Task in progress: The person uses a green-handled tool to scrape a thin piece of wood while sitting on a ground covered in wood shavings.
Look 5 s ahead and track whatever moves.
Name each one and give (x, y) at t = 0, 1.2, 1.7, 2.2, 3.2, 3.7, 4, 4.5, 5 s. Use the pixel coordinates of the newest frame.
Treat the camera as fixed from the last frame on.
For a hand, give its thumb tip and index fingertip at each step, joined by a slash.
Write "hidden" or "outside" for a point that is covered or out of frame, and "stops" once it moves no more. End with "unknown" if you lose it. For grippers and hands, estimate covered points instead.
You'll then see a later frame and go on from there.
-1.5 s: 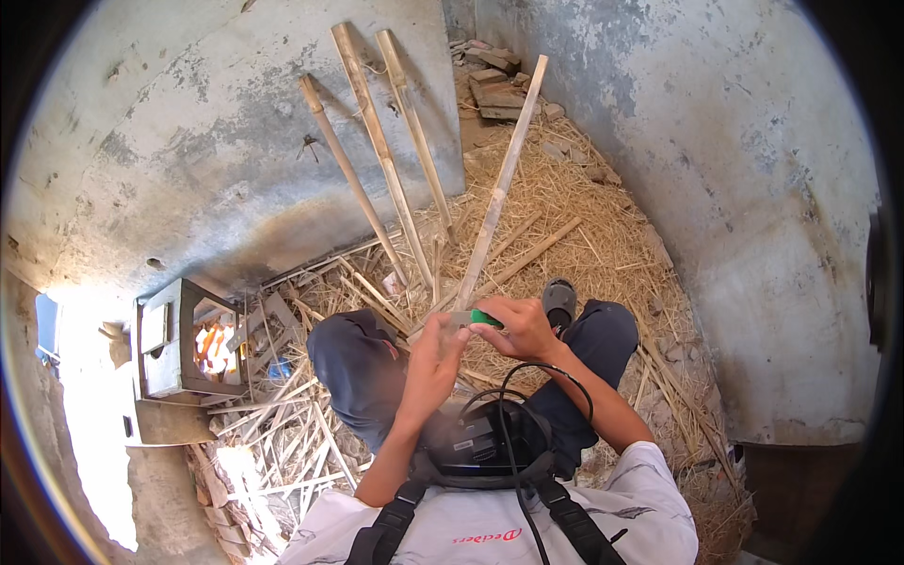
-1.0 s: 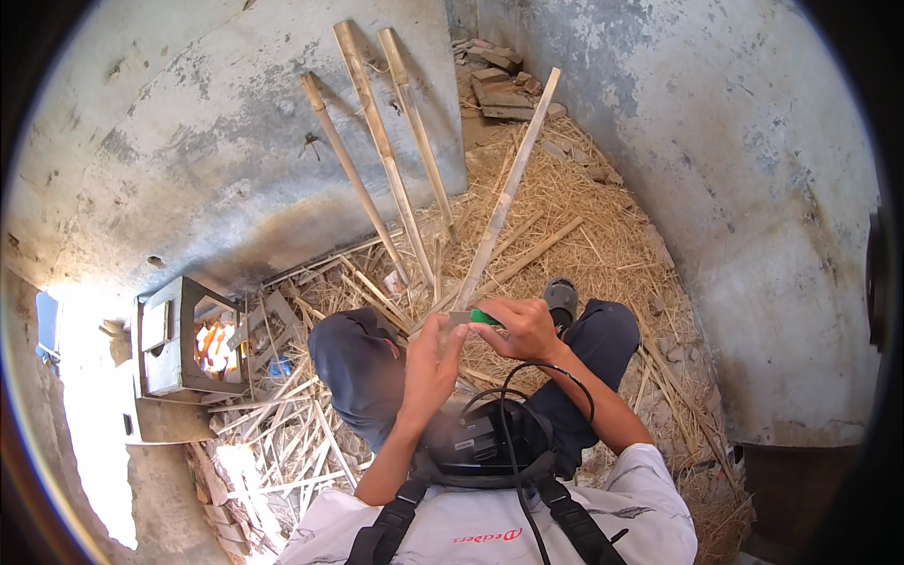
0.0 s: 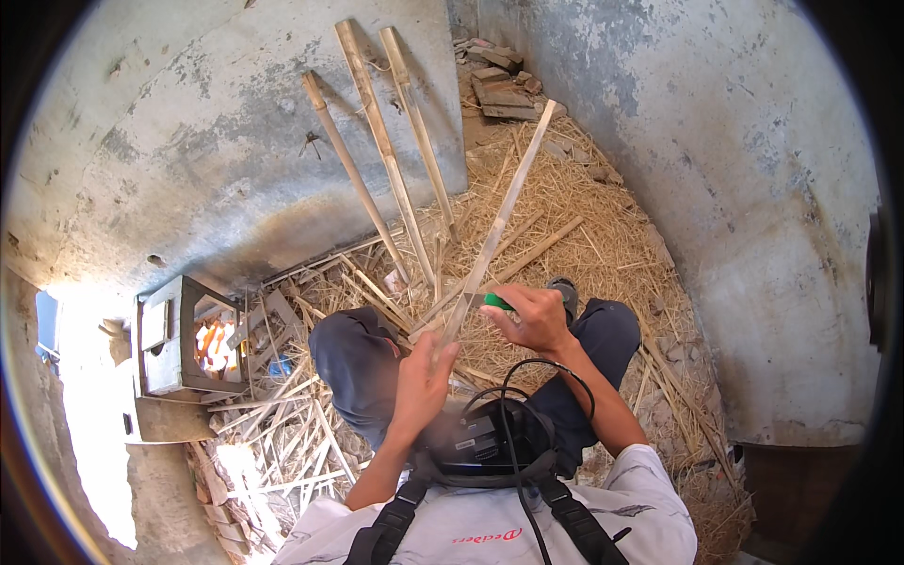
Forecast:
green-handled knife: (493, 299) (483, 321) (474, 323) (479, 316) (478, 326) (477, 324) (499, 294) (547, 255) (530, 271)
thin bamboo strip: (496, 230) (481, 221) (487, 219) (488, 226) (494, 229) (493, 231) (495, 248) (507, 258) (525, 256)
left hand: (455, 345)/(448, 345) (454, 345)/(459, 360) (454, 338)/(459, 344) (453, 340)/(452, 352) (459, 356)/(452, 352) (459, 355)/(459, 357) (455, 367)/(454, 376) (447, 378)/(443, 395) (466, 342)/(469, 335)
right hand: (485, 310)/(494, 295) (474, 331)/(480, 315) (468, 335)/(476, 318) (473, 326)/(481, 309) (470, 337)/(479, 321) (470, 336)/(480, 320) (491, 301)/(501, 290) (538, 260)/(524, 259) (504, 282)/(500, 277)

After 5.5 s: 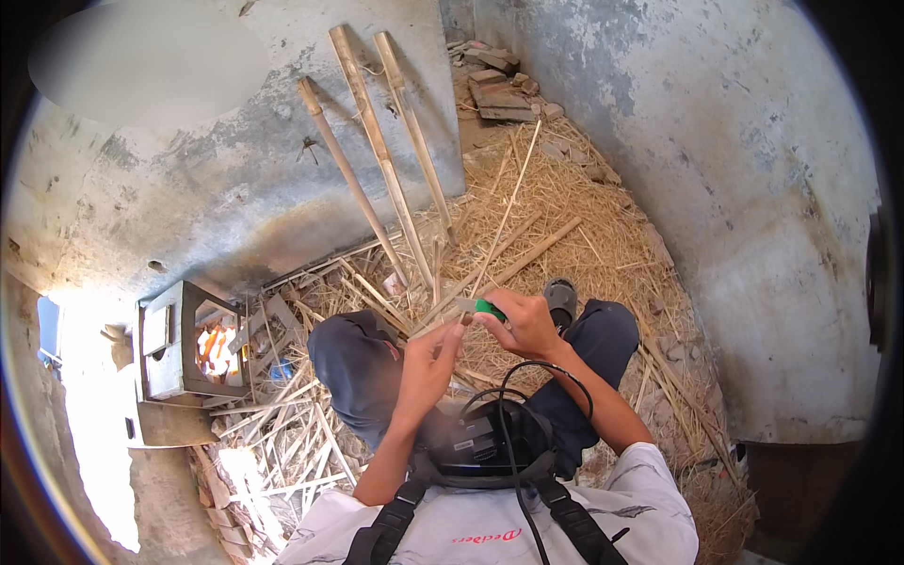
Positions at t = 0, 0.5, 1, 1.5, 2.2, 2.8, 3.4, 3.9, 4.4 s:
green-handled knife: (484, 307) (496, 289) (550, 249) (480, 319) (543, 253) (531, 272) (488, 309) (481, 310) (517, 272)
thin bamboo strip: (497, 240) (491, 251) (492, 269) (494, 246) (497, 281) (504, 284) (493, 255) (487, 259) (482, 275)
left hand: (458, 328)/(469, 327) (452, 339)/(455, 329) (444, 372)/(444, 363) (457, 346)/(452, 331) (449, 377)/(448, 364) (452, 357)/(445, 348) (462, 334)/(456, 320) (458, 336)/(454, 321) (447, 357)/(444, 346)
right hand: (477, 317)/(484, 302) (486, 301)/(495, 290) (540, 253)/(541, 253) (472, 331)/(482, 314) (531, 258)/(537, 257) (505, 279)/(501, 282) (480, 320)/(488, 304) (473, 321)/(482, 305) (509, 277)/(516, 268)

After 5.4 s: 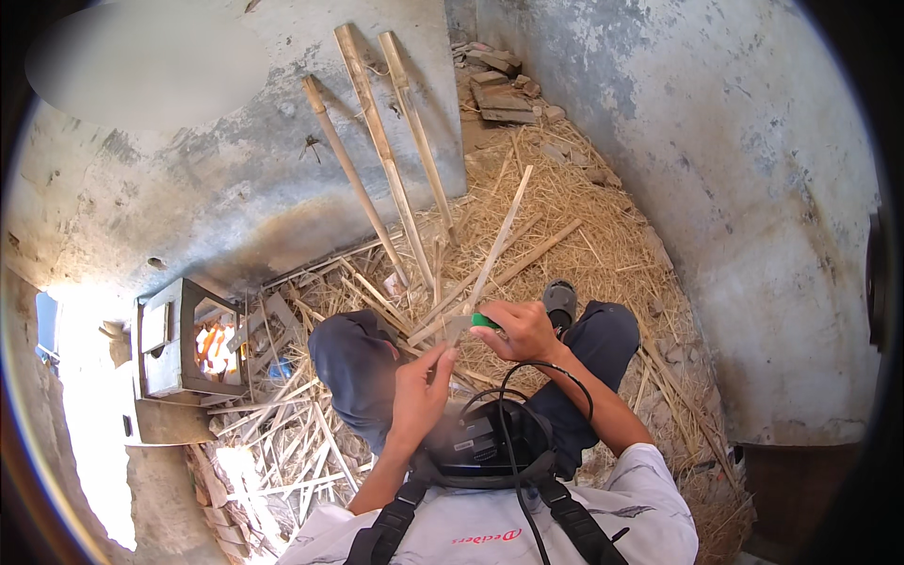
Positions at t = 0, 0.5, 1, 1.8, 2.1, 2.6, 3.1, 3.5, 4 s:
green-handled knife: (480, 319) (483, 313) (511, 290) (482, 317) (489, 308) (532, 267) (474, 328) (473, 323) (512, 275)
thin bamboo strip: (486, 268) (482, 268) (478, 285) (483, 277) (482, 278) (473, 296) (483, 274) (479, 272) (477, 293)
left hand: (452, 354)/(453, 342) (448, 356)/(447, 344) (443, 373)/(440, 367) (452, 361)/(453, 353) (449, 363)/(449, 356) (438, 383)/(448, 381) (453, 357)/(457, 350) (450, 354)/(454, 345) (443, 376)/(450, 370)
right hand: (472, 330)/(482, 315) (476, 321)/(485, 306) (501, 298)/(507, 289) (474, 328)/(484, 313) (480, 319)/(489, 305) (524, 273)/(526, 271) (468, 339)/(476, 325) (465, 334)/(476, 319) (505, 279)/(511, 275)

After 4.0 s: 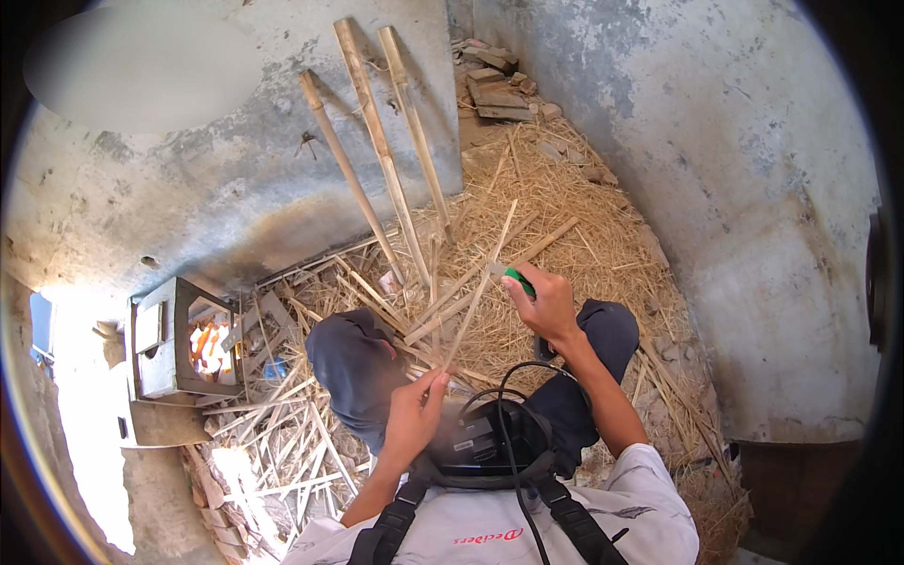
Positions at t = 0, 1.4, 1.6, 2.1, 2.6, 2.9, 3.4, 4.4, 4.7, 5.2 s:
green-handled knife: (514, 274) (501, 300) (505, 295) (502, 298) (498, 299) (552, 261) (562, 273) (502, 305) (500, 302) (505, 296)
thin bamboo strip: (479, 292) (403, 341) (398, 320) (402, 192) (407, 206) (459, 201) (499, 300) (501, 274) (493, 281) (487, 289)
left hand: (444, 376)/(452, 370) (408, 352)/(401, 333) (403, 321)/(397, 303) (450, 297)/(446, 270) (434, 245)/(451, 232) (433, 253)/(437, 227) (485, 325)/(479, 306) (473, 330)/(469, 313) (468, 334)/(464, 319) (460, 342)/(458, 328)
right hand: (507, 278)/(513, 274) (495, 317)/(497, 297) (495, 308)/(501, 294) (484, 304)/(485, 311) (482, 306)/(476, 308) (538, 264)/(522, 257) (530, 280)/(526, 262) (492, 311)/(503, 298) (492, 311)/(503, 297) (496, 305)/(506, 292)

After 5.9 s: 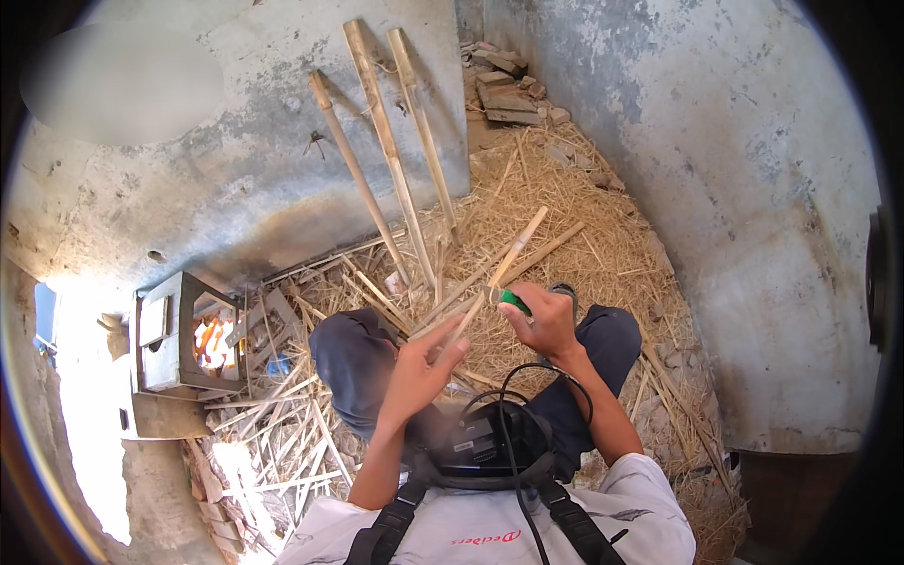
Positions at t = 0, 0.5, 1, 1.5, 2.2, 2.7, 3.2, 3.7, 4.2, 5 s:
green-handled knife: (508, 297) (502, 302) (499, 302) (505, 293) (508, 288) (512, 284) (577, 241) (514, 285) (485, 318) (519, 282)
thin bamboo strip: (473, 311) (471, 311) (464, 321) (459, 334) (458, 329) (451, 336) (450, 366) (438, 333) (459, 329) (457, 342)
left hand: (464, 343)/(461, 322) (468, 329)/(464, 314) (452, 347)/(455, 337) (444, 357)/(463, 358) (441, 356)/(450, 352) (438, 363)/(444, 361) (435, 381)/(439, 372) (428, 362)/(436, 355) (456, 355)/(449, 335) (450, 370)/(447, 356)
right hand: (501, 305)/(510, 292) (495, 310)/(507, 298) (491, 312)/(504, 299) (499, 300)/(510, 289) (500, 296)/(511, 284) (503, 294)/(515, 283) (559, 249)/(564, 249) (507, 293)/(512, 283) (476, 331)/(486, 314) (519, 283)/(527, 274)

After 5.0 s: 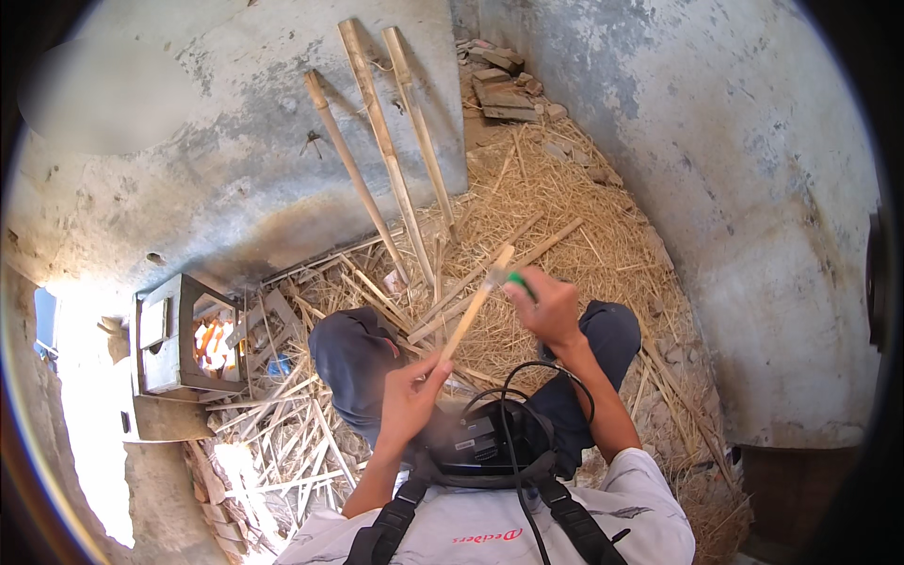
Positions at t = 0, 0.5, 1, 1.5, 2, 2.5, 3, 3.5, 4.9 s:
green-handled knife: (516, 278) (498, 300) (478, 316) (496, 297) (518, 268) (533, 264) (527, 277) (516, 287) (539, 262)
thin bamboo strip: (455, 339) (448, 337) (460, 323) (456, 337) (450, 343) (461, 338) (463, 337) (462, 327) (441, 359)
left hand: (448, 368)/(445, 354) (436, 364)/(449, 360) (447, 356)/(460, 351) (445, 365)/(462, 365) (437, 365)/(458, 370) (437, 370)/(458, 376) (463, 338)/(482, 342) (472, 324)/(473, 303) (444, 364)/(449, 347)
right hand: (516, 279)/(524, 271) (488, 309)/(498, 295) (470, 328)/(483, 313) (486, 307)/(499, 294) (512, 272)/(519, 269) (528, 268)/(519, 272) (507, 284)/(502, 283) (506, 295)/(513, 282) (530, 268)/(535, 265)

